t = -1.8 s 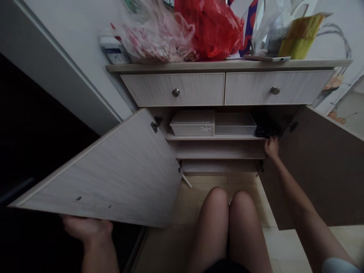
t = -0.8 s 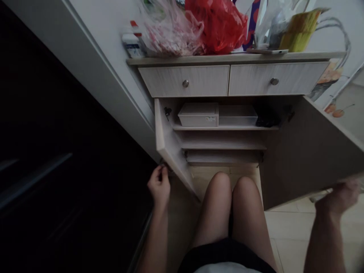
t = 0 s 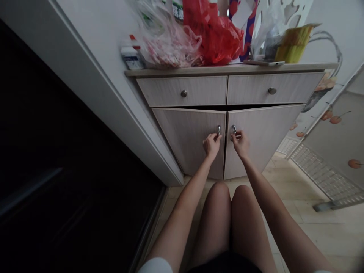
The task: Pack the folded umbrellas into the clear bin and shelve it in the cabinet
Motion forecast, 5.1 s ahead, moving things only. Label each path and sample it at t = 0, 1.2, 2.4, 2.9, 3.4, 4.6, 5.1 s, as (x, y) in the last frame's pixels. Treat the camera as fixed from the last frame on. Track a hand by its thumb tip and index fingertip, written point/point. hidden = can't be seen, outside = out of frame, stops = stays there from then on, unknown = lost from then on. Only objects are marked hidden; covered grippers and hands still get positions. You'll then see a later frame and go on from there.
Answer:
left wooden cabinet door: (193, 140) (192, 138) (192, 140) (192, 140) (192, 139) (152, 168) (139, 169)
right wooden cabinet door: (259, 140) (259, 136) (261, 139) (261, 139) (259, 139) (312, 164) (316, 163)
left hand: (220, 136)/(218, 137) (222, 128)/(220, 129) (210, 134)/(215, 148) (211, 133)/(216, 147) (223, 126)/(223, 130) (95, 188)/(130, 176) (73, 196)/(106, 178)
right hand: (233, 132)/(235, 136) (229, 126)/(231, 128) (249, 130)/(244, 144) (246, 130)/(240, 143) (229, 124)/(229, 129) outside/(360, 163) unknown

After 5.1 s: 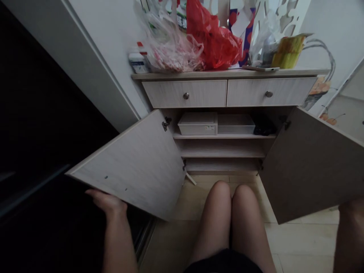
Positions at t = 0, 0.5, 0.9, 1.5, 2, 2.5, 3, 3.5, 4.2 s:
clear plastic bin: (235, 124) (235, 124) (238, 124) (238, 125) (240, 134) (235, 174) stops
left hand: (84, 188)/(112, 174) (186, 146)/(183, 143) (223, 126)/(224, 128) (223, 125)/(224, 127) (221, 142)/(222, 144) (214, 185)/(217, 187) (210, 173)/(207, 167) stops

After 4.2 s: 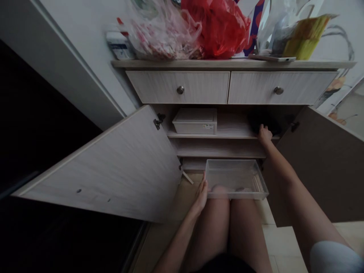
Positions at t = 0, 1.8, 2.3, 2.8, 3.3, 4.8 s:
dark folded umbrella: (259, 124) (232, 168) (232, 168) (232, 168) (232, 168) hidden
black folded umbrella: hidden (264, 124) (263, 125) (256, 135) (234, 178) (232, 180)
right hand: (257, 133)/(261, 127) (256, 142)/(257, 138) (263, 133)/(268, 129) (266, 142)/(267, 140) (257, 179)/(252, 175) (272, 133)/(272, 129)

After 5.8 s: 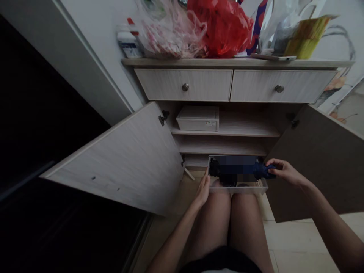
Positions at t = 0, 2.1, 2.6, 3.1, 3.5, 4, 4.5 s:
clear plastic bin: (237, 174) (235, 175) (236, 174) (237, 174) (242, 173) (257, 159) (254, 157)
white plastic drawer case: (198, 119) (198, 119) (200, 119) (200, 123) (196, 129) (196, 143) (200, 147)
left hand: (209, 174)/(210, 167) (176, 117)/(171, 118) (181, 119)/(182, 121) (179, 122)/(184, 128) (173, 129)/(178, 131) (169, 145)/(175, 145) (172, 149)/(178, 149)
right hand: (267, 170)/(267, 167) (261, 169)/(253, 171) (261, 168)/(254, 171) (260, 169)/(254, 170) (263, 172)/(260, 172) (283, 161)/(278, 158) (277, 155)/(273, 152)

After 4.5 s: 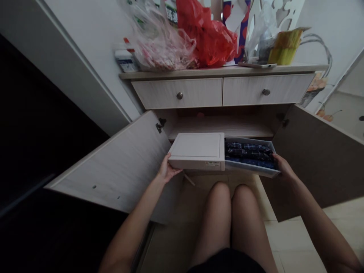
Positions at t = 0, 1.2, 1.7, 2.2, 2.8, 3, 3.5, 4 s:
white plastic drawer case: (197, 151) (221, 151) (222, 131) (219, 124) (219, 122) (219, 120) (218, 118) (218, 116)
left hand: (171, 154)/(176, 154) (195, 155)/(197, 155) (205, 137)/(205, 138) (206, 131)/(200, 131) (216, 140)/(209, 130) (217, 136)/(210, 126) (217, 128)/(210, 120) (215, 126)/(210, 118)
right hand: (271, 154)/(267, 151) (246, 142)/(237, 148) (245, 123)/(236, 125) unknown

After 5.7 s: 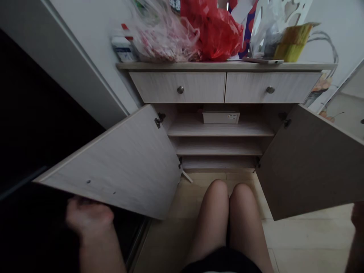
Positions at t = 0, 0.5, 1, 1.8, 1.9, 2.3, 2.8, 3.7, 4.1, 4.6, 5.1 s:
left wooden cabinet door: (128, 165) (137, 165) (167, 154) (188, 141) (188, 140) (190, 139) (188, 136) stops
right wooden cabinet door: hidden (306, 160) (289, 153) (261, 141) (259, 140) (259, 137) (258, 135) stops
left hand: (78, 192)/(92, 173) (111, 189)/(106, 193) (160, 180)/(155, 179) (212, 143)/(211, 144) (214, 141)/(212, 141) (217, 136)/(215, 136) (218, 131)/(217, 131) (219, 127)/(217, 128) (219, 128)/(217, 128) (199, 136)/(206, 133) (206, 139)/(206, 131)

